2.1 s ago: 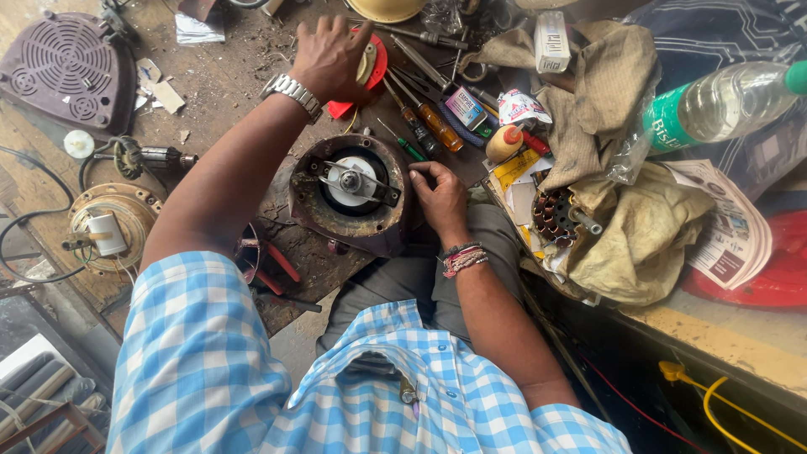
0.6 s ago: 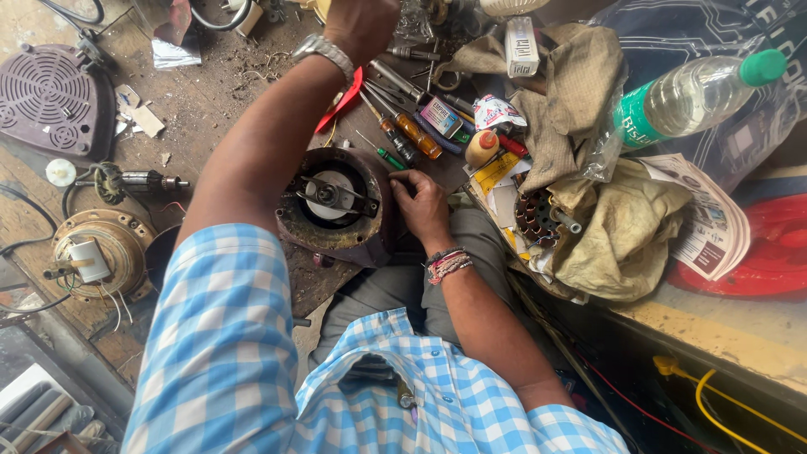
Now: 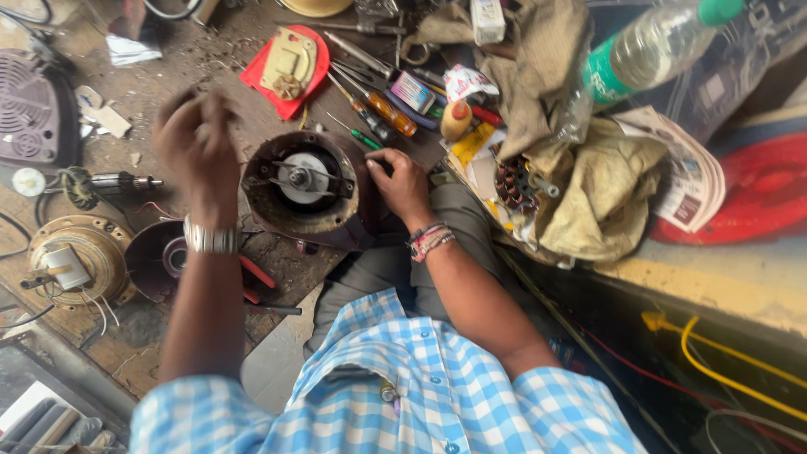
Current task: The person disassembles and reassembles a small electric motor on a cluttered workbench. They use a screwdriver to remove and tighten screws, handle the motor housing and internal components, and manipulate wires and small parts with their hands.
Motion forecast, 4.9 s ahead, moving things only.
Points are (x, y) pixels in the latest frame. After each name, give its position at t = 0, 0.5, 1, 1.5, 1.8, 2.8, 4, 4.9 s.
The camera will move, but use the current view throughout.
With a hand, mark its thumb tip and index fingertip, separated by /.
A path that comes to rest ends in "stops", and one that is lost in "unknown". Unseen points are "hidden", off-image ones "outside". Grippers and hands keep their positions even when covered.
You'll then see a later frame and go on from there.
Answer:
small oil bottle with red nozzle: (455, 120) (455, 120) (455, 120) (455, 120) (455, 120) (449, 104) hidden hidden
maroon mixer housing with motor: (304, 187) (304, 187) (304, 187) (304, 187) (304, 187) (310, 181) (302, 198) (295, 207)
copper-wound stator with metal shaft: (520, 184) (520, 184) (524, 181) (527, 178) (550, 195) (528, 204) stops
crumpled yellowish cloth: (603, 192) (603, 192) (603, 192) (616, 176) (620, 170) (599, 200) stops
left hand: (222, 94)/(223, 109) (108, 196)/(111, 148) (17, 214)/(54, 160) (140, 189)/(109, 167) (150, 197)/(120, 178) (331, 240)/(247, 206) (286, 232)/(216, 198) (267, 241)/(197, 205)
right hand: (371, 162)/(371, 157) (353, 189)/(363, 137) (487, 175)/(505, 160) (546, 168)/(552, 164) (574, 188)/(586, 187) (438, 112)/(461, 85) (463, 269)/(464, 260) (433, 295)/(432, 285)

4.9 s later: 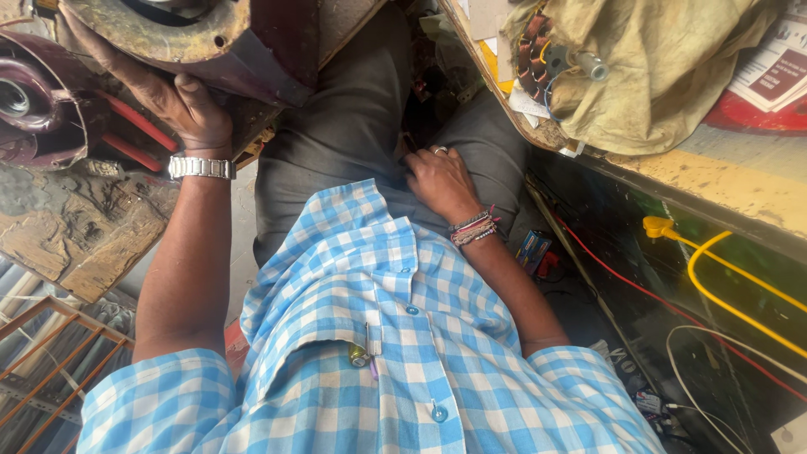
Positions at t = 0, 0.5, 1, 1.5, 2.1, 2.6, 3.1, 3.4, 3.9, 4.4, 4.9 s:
maroon mixer housing with motor: (195, 32) (220, 3) outside outside outside outside outside outside outside outside outside
left hand: (181, 88)/(63, 21) (234, 79)/(119, 16) (272, 64)/(156, 3) (280, 60)/(160, 1) (280, 53)/outside (288, 51)/outside (292, 47)/outside (294, 46)/outside (293, 37)/outside (266, 51)/outside (253, 61)/outside
right hand: (409, 176)/(410, 164) (424, 125)/(425, 114) outside outside outside outside outside outside (404, 8)/outside (386, 36)/outside outside

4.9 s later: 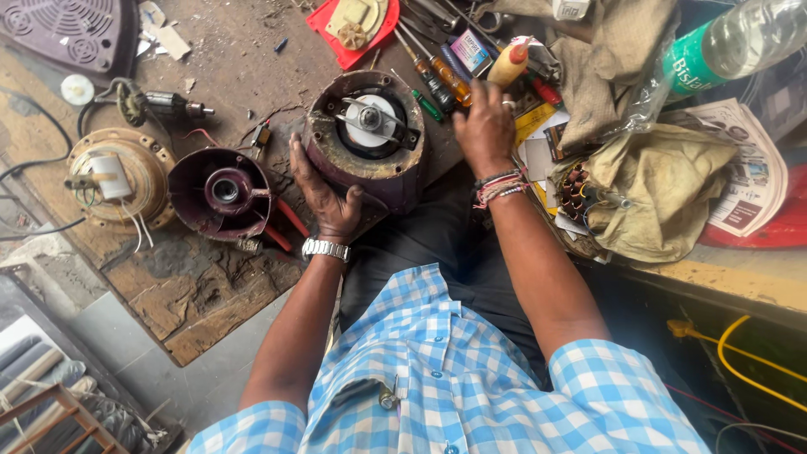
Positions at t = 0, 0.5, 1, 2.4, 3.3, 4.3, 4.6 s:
small oil bottle with red nozzle: (508, 64) (508, 64) (481, 91) (476, 121) (510, 75) (484, 79) (484, 79)
left hand: (363, 183)/(292, 138) (359, 187)/(288, 140) (357, 187)/(285, 136) (358, 187)/(286, 138) (363, 182)/(286, 133) (355, 182)/(283, 130) (364, 192)/(284, 155)
right hand: (453, 111)/(474, 74) (474, 109)/(493, 83) (460, 100)/(485, 77) (486, 143)/(473, 113) (503, 74)/(522, 54) (541, 192)/(542, 182) (492, 220)/(489, 194)

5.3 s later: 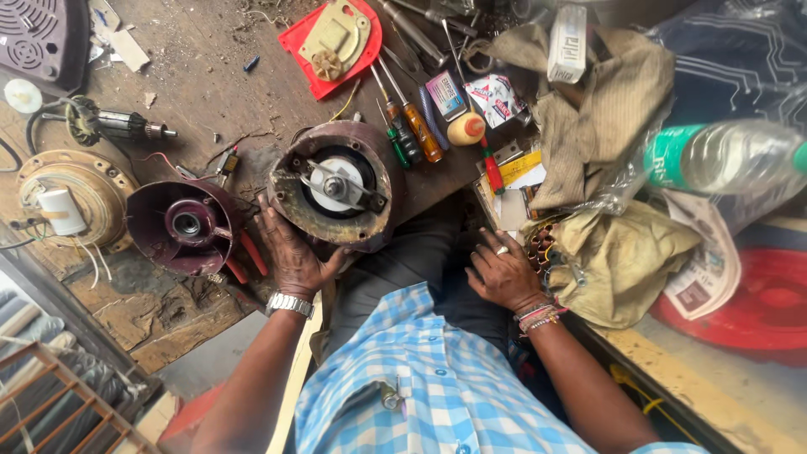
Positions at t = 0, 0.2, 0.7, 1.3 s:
right hand: (468, 270)/(475, 255) (474, 271)/(480, 265) (474, 273)/(480, 270) (472, 275)/(480, 273)

